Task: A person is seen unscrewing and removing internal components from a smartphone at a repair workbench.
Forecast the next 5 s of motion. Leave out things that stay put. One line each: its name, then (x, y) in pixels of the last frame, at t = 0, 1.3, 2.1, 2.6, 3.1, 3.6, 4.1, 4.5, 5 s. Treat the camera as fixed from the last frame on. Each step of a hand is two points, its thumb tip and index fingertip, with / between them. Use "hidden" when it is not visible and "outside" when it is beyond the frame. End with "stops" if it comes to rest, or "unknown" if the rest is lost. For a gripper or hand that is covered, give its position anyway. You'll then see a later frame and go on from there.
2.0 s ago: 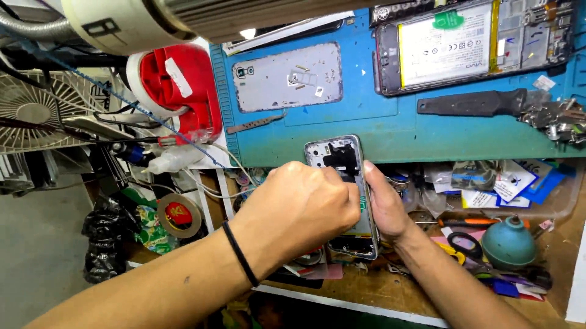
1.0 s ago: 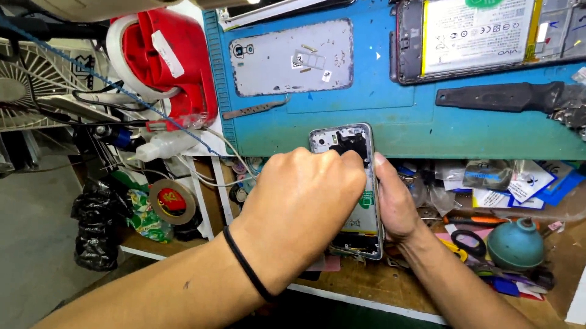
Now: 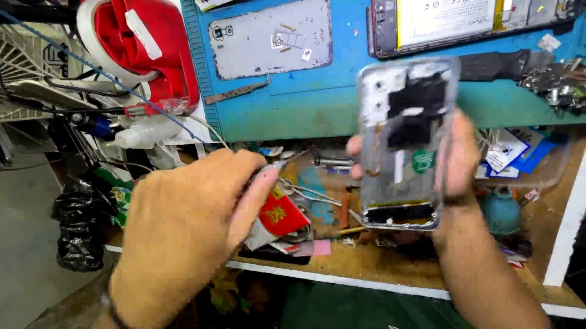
opened smartphone with silver frame: (405, 144) (451, 120) (386, 164) (457, 118) (463, 127) (434, 151) (421, 145) (375, 149) (362, 149)
small precision screwdriver: (279, 165) (329, 174) (304, 189) (315, 181) (367, 198) (369, 200) (369, 200) hidden hidden
yellow magnifying glass: (437, 222) (437, 222) (437, 222) (437, 222) (437, 222) (431, 241) outside outside outside
left hand: (280, 175)/(253, 187) (333, 174)/(337, 155) (312, 182)/(315, 165) (317, 176)/(322, 157) (396, 214)/(401, 210) (410, 207)/(408, 212) (368, 266)/(393, 269) unknown
right hand: (442, 106)/(371, 100) (512, 82)/(421, 73) (416, 133)/(367, 128) (515, 86)/(433, 74) (530, 97)/(431, 81) (480, 119)/(426, 109) (481, 107)/(392, 96) (412, 108)/(340, 110) (391, 107)/(329, 115)

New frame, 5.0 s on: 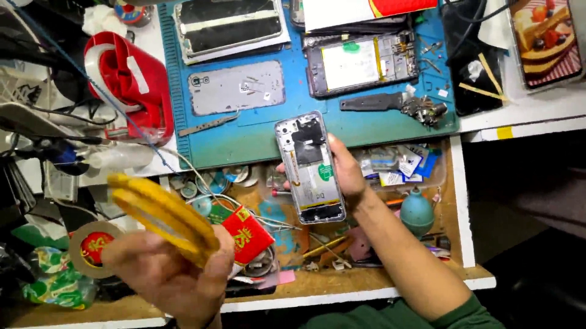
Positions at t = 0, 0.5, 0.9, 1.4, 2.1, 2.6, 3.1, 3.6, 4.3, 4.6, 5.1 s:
opened smartphone with silver frame: (310, 168) (316, 169) (311, 174) (317, 179) (320, 177) (328, 187) (318, 179) (319, 182) (318, 186) (317, 189) (313, 186)
yellow magnifying glass: (165, 219) (220, 107) (271, 139) (289, 170) (296, 177) (296, 179) (291, 172) (292, 172) (292, 172) (292, 170) (284, 158)
left hand: (222, 248)/(159, 244) (271, 178)/(244, 163) (287, 209)/(272, 188) (276, 223)/(277, 217) (280, 221)/(265, 235) (280, 223)/(266, 236) (276, 207)/(258, 232) (275, 207)/(257, 232) (276, 206)/(257, 230) (274, 205)/(259, 230) (281, 212)/(278, 201)
right hand: (327, 134)/(283, 145) (327, 130)/(287, 131) (334, 151)/(290, 156) (333, 139)/(293, 140) (342, 146)/(306, 137) (356, 159)/(325, 152) (342, 151)/(309, 138) (344, 153)/(311, 142) (343, 154)/(306, 146) (343, 158)/(306, 152) (342, 157)/(291, 170)

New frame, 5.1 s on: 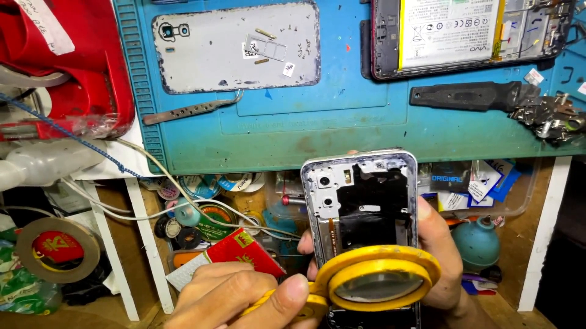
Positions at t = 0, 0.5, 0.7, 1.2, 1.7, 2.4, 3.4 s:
yellow magnifying glass: (362, 283) (360, 277) (361, 284) (364, 289) (365, 290) (366, 292) (357, 295)
left hand: (311, 285)/(310, 275) (318, 283)/(312, 265) (314, 291)/(308, 266) (300, 283)/(285, 307) (300, 282)/(279, 317) (301, 285)/(272, 320) (288, 286)/(271, 309)
right hand: (418, 200)/(325, 201) (418, 201)/(324, 201) (415, 198)/(321, 196) (410, 193)/(317, 195) (415, 195)/(319, 203) (416, 198)/(328, 190) (411, 192)/(348, 160)

